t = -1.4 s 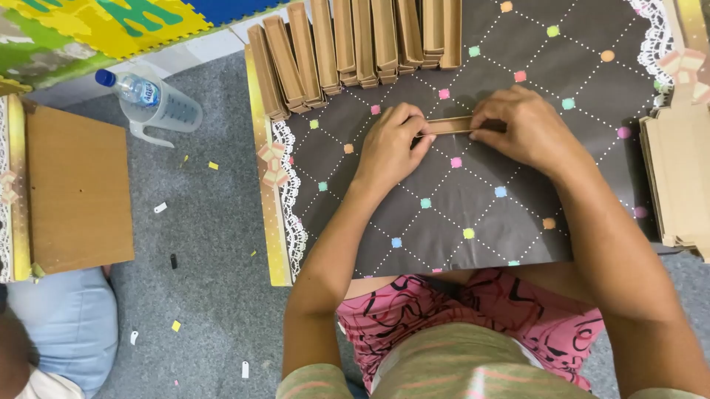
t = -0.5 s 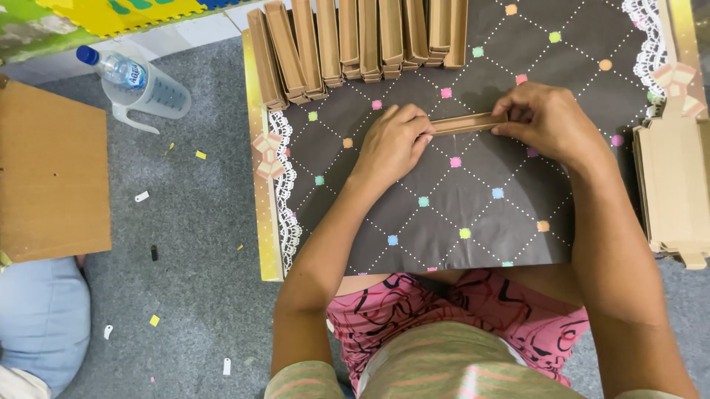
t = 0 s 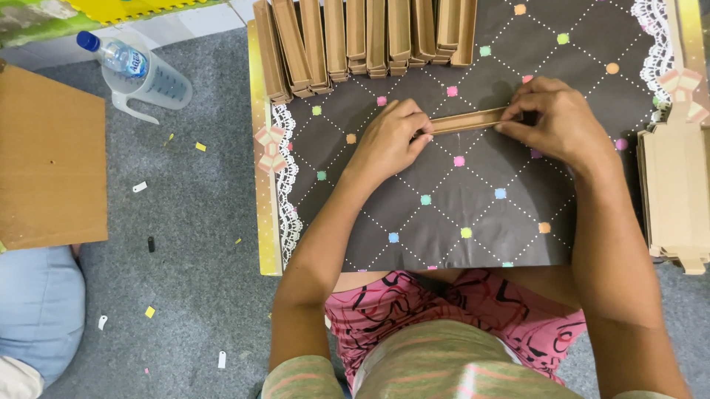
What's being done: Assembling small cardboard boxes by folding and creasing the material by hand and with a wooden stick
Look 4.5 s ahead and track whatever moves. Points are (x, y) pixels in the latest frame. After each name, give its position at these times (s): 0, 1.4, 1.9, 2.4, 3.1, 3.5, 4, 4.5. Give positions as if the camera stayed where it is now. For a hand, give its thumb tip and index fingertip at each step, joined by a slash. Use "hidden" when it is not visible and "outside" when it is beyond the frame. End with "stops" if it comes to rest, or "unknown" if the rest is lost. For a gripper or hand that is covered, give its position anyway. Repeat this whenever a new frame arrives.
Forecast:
narrow folded cardboard box: (464, 121) (458, 132) (462, 126) (457, 130) (463, 140) (457, 147) (456, 131) (473, 140)
left hand: (427, 135)/(426, 136) (444, 144)/(447, 142) (441, 148)/(441, 143) (445, 142)/(442, 138) (450, 146)/(453, 138) (430, 146)/(431, 144) (428, 142)/(423, 140) (449, 165)/(452, 163)
right hand: (501, 129)/(505, 121) (462, 144)/(462, 136) (478, 131)/(481, 121) (461, 143)/(465, 135) (474, 140)/(476, 134) (477, 145)/(479, 139) (484, 120)/(494, 114) (460, 141)/(470, 126)

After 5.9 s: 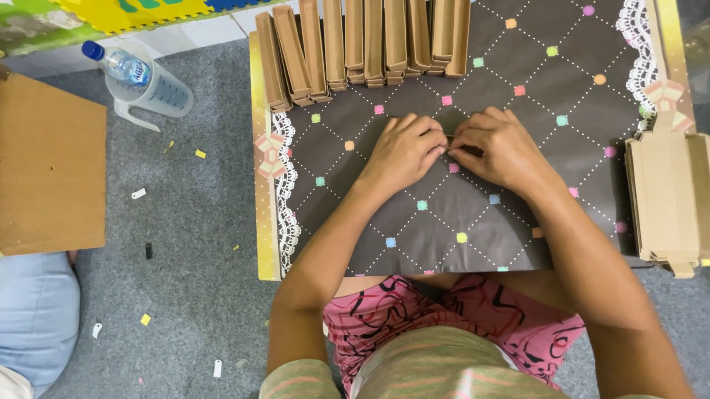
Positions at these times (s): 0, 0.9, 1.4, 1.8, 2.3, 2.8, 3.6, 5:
left hand: (440, 151)/(439, 148) (425, 142)/(423, 140) (427, 142)/(427, 139) (427, 142)/(426, 142) (439, 149)/(436, 147) (431, 143)/(428, 143) (432, 152)/(431, 145) (440, 146)/(438, 143)
right hand: (453, 155)/(455, 149) (467, 141)/(477, 126) (468, 143)/(480, 126) (467, 142)/(479, 133) (457, 147)/(460, 142) (460, 143)/(463, 138) (462, 142)/(465, 136) (454, 150)/(465, 146)

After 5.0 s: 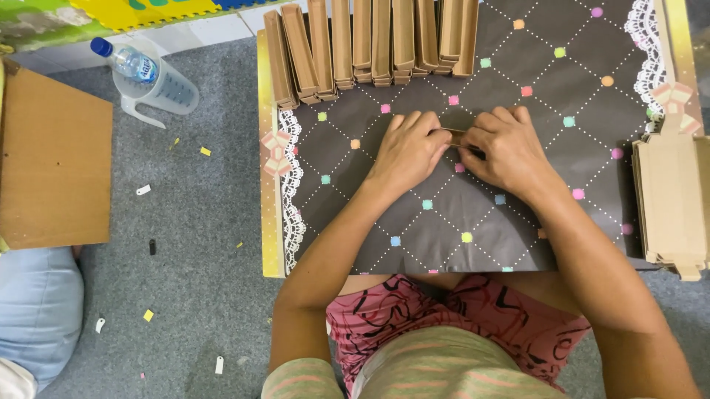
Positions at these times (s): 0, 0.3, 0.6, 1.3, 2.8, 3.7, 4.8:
narrow folded cardboard box: (456, 137) (457, 135) (458, 131) (457, 131) (458, 137) (459, 139) (467, 127)
left hand: (445, 146)/(443, 143) (440, 144)/(439, 141) (433, 141)/(430, 139) (435, 141)/(431, 137) (441, 149)/(439, 143) (443, 152)/(442, 147) (423, 134)/(428, 123)
right hand: (459, 151)/(470, 147) (467, 147)/(476, 142) (474, 143)/(485, 139) (470, 142)/(480, 138) (469, 136)/(474, 130) (471, 136)/(475, 130) (513, 147)/(507, 141)

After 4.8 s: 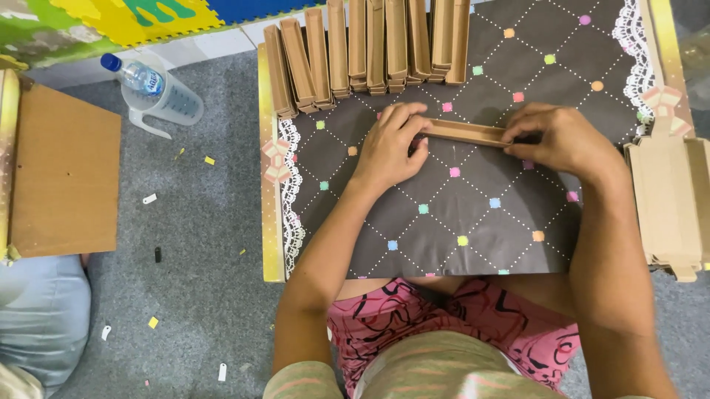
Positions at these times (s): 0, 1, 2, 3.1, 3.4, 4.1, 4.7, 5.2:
narrow folded cardboard box: (464, 132) (461, 26) (456, 32) stops
flat cardboard box blank with tabs: (670, 196) (670, 196) (659, 176) (654, 183) (656, 179) (466, 116) (455, 122) (449, 124)
left hand: (421, 139)/(425, 129) (437, 136)/(449, 117) (549, 215)/(576, 197) (589, 212)/(637, 190) (591, 214)/(625, 189) (459, 149)/(464, 140) (432, 154)/(432, 150) (430, 157)/(430, 155)
right hand: (509, 151)/(504, 145) (459, 71)/(463, 67) (630, 196)/(645, 189) (653, 192)/(649, 194) (660, 190)/(658, 191) (477, 118)/(488, 129) (455, 154)/(455, 149) (454, 156)/(461, 144)

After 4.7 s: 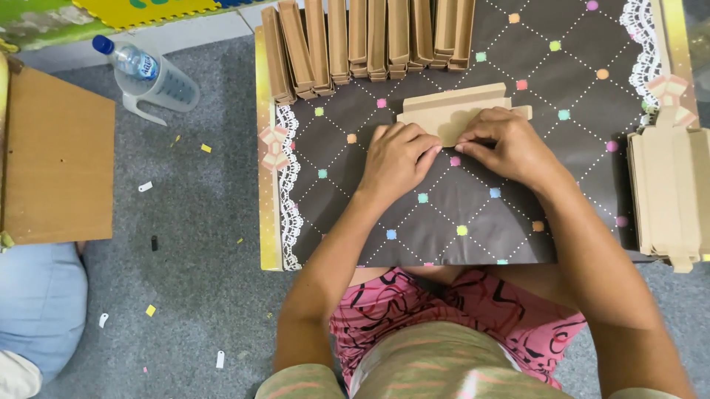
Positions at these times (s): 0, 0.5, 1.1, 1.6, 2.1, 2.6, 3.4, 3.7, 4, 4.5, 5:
flat cardboard box blank with tabs: (461, 115) (454, 117) (453, 118) (455, 116) (457, 117) (455, 118) (458, 123) (457, 137) stops
left hand: (436, 148)/(436, 145) (434, 151)/(434, 149) (458, 181)/(452, 148) (459, 185)/(455, 145) (459, 185)/(455, 146) (460, 186)/(454, 145) (440, 149)/(428, 148) (425, 124)/(425, 111) (420, 122)/(428, 108) (429, 117)/(432, 117) (434, 118)/(432, 124)
right hand: (460, 148)/(460, 144) (458, 150)/(465, 138) (457, 148)/(472, 134) (473, 174)/(470, 161) (470, 179)/(473, 144) (464, 172)/(468, 142) (476, 148)/(486, 143) (484, 114)/(482, 103) (471, 115)/(473, 108) (478, 115)/(483, 120) (476, 119)/(479, 129)

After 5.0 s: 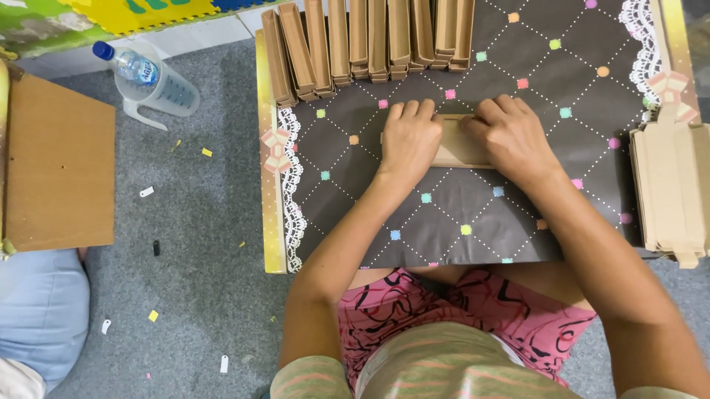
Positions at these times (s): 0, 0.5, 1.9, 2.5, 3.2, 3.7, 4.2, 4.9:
left hand: (433, 119)/(431, 126) (447, 141)/(449, 113) (440, 145)/(437, 118) (440, 143)/(442, 141) (431, 148)/(429, 142) (441, 149)/(443, 139) (452, 173)/(441, 133) (452, 165)/(449, 130)
right hand: (474, 119)/(478, 130) (464, 136)/(462, 122) (475, 134)/(481, 116) (464, 143)/(466, 147) (475, 147)/(479, 141) (457, 146)/(449, 138) (462, 169)/(478, 130) (475, 148)/(475, 145)

